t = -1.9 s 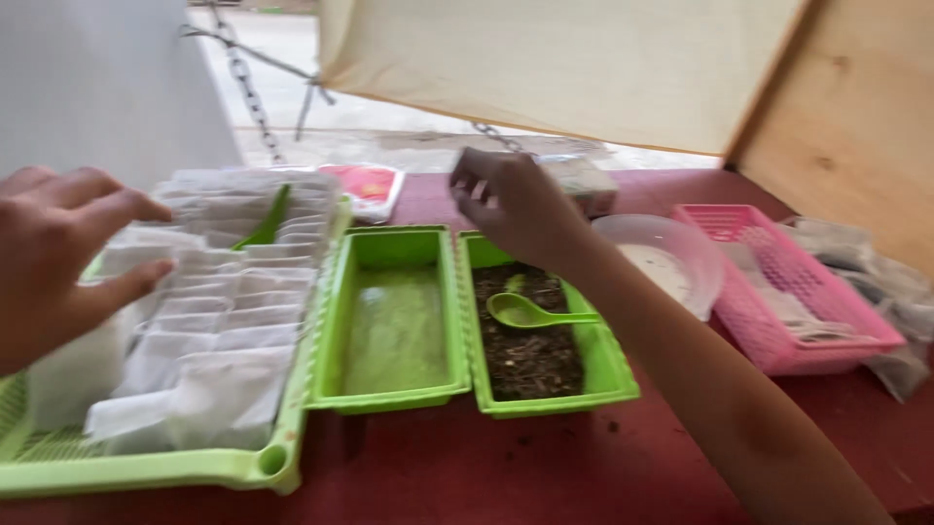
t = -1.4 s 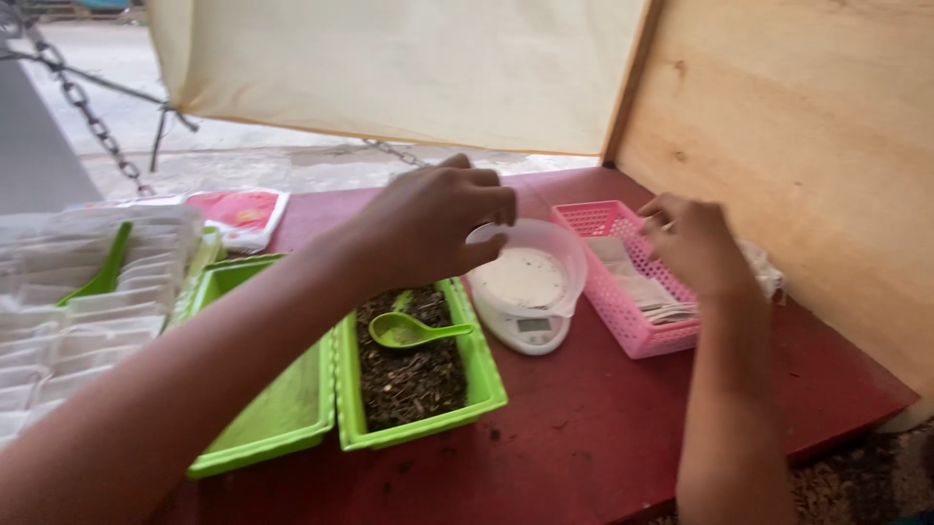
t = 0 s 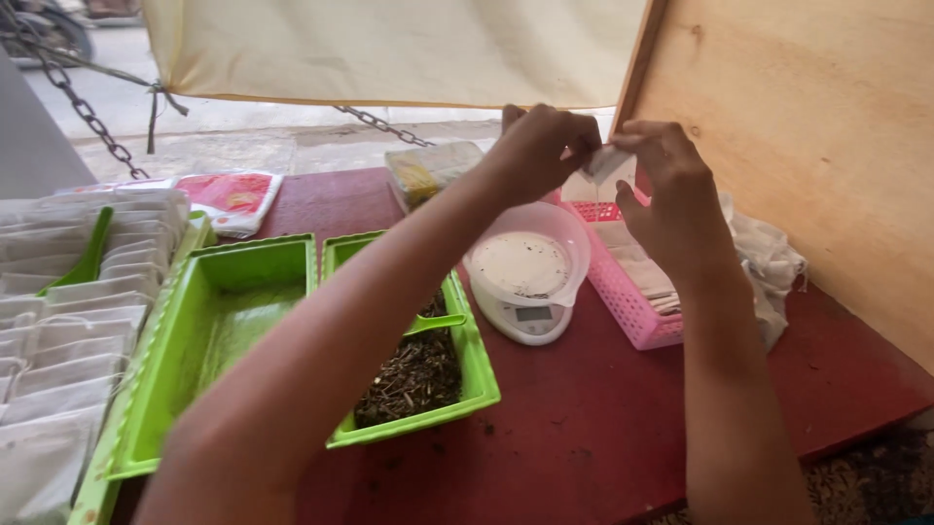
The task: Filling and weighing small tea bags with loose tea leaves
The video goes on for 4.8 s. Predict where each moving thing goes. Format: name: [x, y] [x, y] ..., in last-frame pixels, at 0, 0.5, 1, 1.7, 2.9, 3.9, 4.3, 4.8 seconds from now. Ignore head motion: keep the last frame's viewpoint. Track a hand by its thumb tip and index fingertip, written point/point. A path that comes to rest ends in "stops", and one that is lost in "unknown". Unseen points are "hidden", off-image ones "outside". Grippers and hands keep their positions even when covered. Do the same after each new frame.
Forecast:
white drawstring tea bag: [600, 175] [362, 283] [338, 308] [330, 292] [339, 295] [344, 300] [352, 296] [365, 292]
left hand: [584, 155]/[592, 154] [360, 245]/[380, 241] [335, 280]/[336, 287] [312, 285]/[314, 226] [351, 323]/[336, 236] [349, 337]/[351, 253] [355, 337]/[356, 254] [360, 335]/[354, 258]
right hand: [620, 188]/[615, 146] [402, 252]/[399, 245] [367, 295]/[379, 258] [397, 297]/[393, 277] [386, 297]/[377, 286] [377, 312]/[371, 294] [390, 310]/[381, 302] [396, 301]/[380, 296]

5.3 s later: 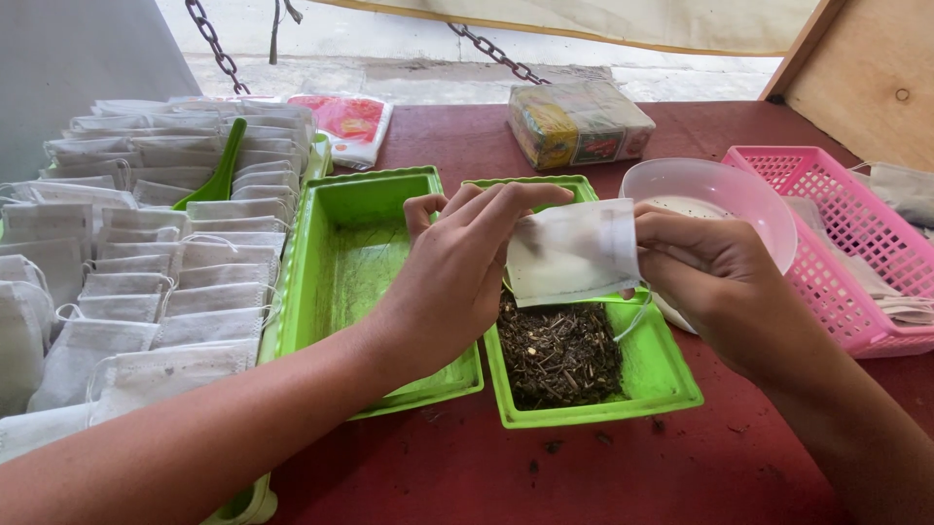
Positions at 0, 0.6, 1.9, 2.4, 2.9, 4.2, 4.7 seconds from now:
white drawstring tea bag: [572, 252] [565, 264] [513, 238] [522, 262] [512, 248] [497, 229] [497, 227]
green plastic spoon: [620, 299] hidden [586, 228] [592, 262] [568, 234] [586, 241] [575, 267]
left hand: [472, 266]/[567, 207] [546, 315]/[581, 198] [556, 299]/[525, 182] [565, 296]/[537, 228] [537, 278]/[530, 206] [516, 262]/[503, 200] [518, 261]/[506, 200]
right hand: [614, 252]/[577, 246] [603, 281]/[578, 274] [615, 245]/[607, 229] [615, 255]/[597, 260] [594, 255]/[569, 231] [668, 231]/[632, 239] [625, 262]/[599, 281]

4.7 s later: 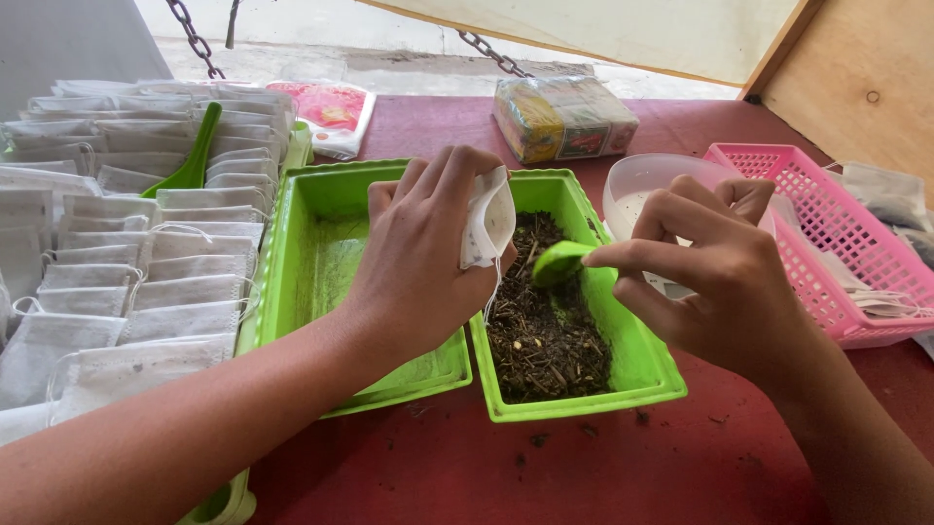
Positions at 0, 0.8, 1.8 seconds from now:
green plastic spoon: [569, 258] [558, 237] [572, 287]
right hand: [614, 255]/[588, 273] [633, 248]/[586, 243] [612, 252]/[582, 281]

